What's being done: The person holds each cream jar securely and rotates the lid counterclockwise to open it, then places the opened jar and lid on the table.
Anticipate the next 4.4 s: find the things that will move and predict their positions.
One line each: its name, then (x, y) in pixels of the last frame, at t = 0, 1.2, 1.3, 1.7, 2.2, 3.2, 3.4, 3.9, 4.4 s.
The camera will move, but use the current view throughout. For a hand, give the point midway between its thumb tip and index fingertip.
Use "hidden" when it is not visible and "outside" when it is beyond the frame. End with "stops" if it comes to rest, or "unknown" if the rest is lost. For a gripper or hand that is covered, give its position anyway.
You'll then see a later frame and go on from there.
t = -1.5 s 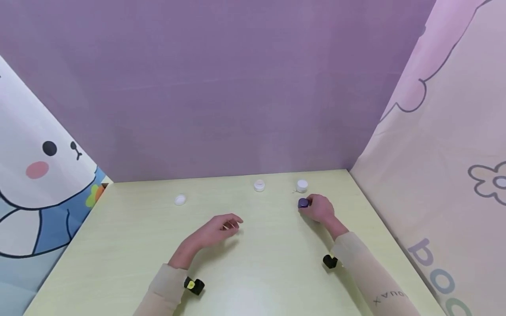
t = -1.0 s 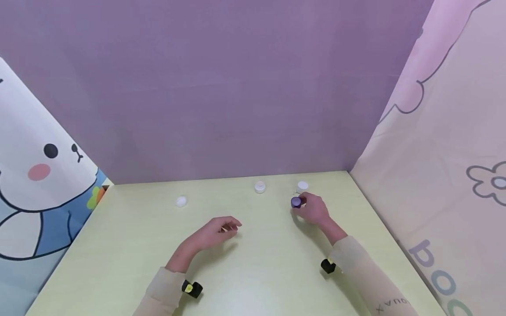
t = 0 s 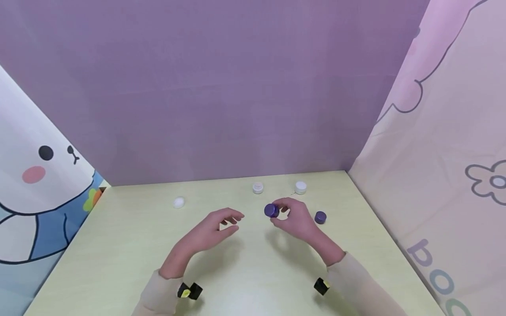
small purple cream jar: (273, 212) (257, 215) (256, 215) (251, 217) (249, 217) (249, 221) (248, 221) (246, 219) (249, 216)
purple jar lid with white liner: (270, 210) (251, 214) (250, 214) (245, 216) (243, 217) (243, 220) (242, 221) (239, 218) (242, 215)
left hand: (239, 224) (246, 215) (246, 215) (246, 217) (244, 219) (246, 224) (246, 224) (242, 224) (245, 218)
right hand: (270, 213) (252, 218) (251, 219) (247, 220) (245, 221) (243, 226) (243, 227) (240, 224) (242, 221)

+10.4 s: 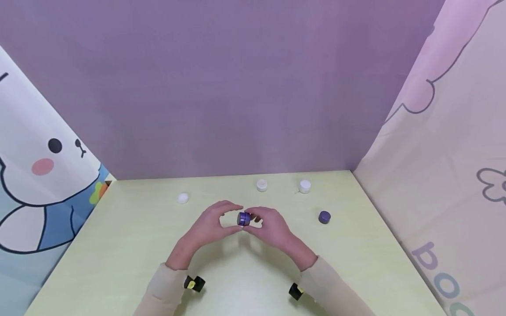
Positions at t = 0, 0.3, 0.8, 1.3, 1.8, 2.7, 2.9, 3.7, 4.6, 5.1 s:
purple jar lid with white liner: (241, 219) (242, 219) (242, 218) (243, 221) (239, 223) (238, 220) (237, 220) (225, 219) (206, 213) (195, 207)
left hand: (240, 219) (243, 221) (242, 220) (239, 223) (239, 225) (239, 222) (238, 221) (227, 221) (206, 215) (194, 209)

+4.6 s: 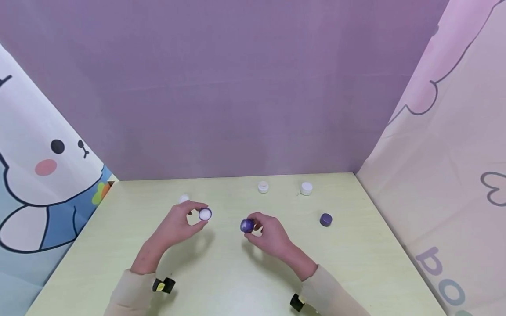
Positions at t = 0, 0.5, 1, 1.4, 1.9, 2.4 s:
purple jar lid with white liner: (206, 214) (194, 209) (184, 206) (179, 207) (176, 208) (174, 208)
left hand: (205, 216) (194, 211) (185, 208) (178, 207) (175, 209) (173, 209)

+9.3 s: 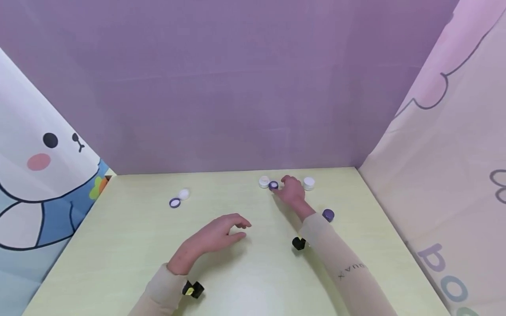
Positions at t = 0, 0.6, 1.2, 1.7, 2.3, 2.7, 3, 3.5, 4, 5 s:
small purple cream jar with lid: (328, 215) (328, 215) (328, 215) (328, 215) (328, 216) (328, 215) (326, 214) (317, 212) (297, 211) (260, 212)
left hand: (246, 231) (233, 235) (224, 238) (224, 237) (224, 237) (224, 237) (224, 237) (226, 231) (235, 223) (247, 213)
right hand: (276, 186) (295, 190) (328, 201) (331, 213) (329, 219) (327, 218) (325, 217) (315, 215) (296, 214) (258, 215)

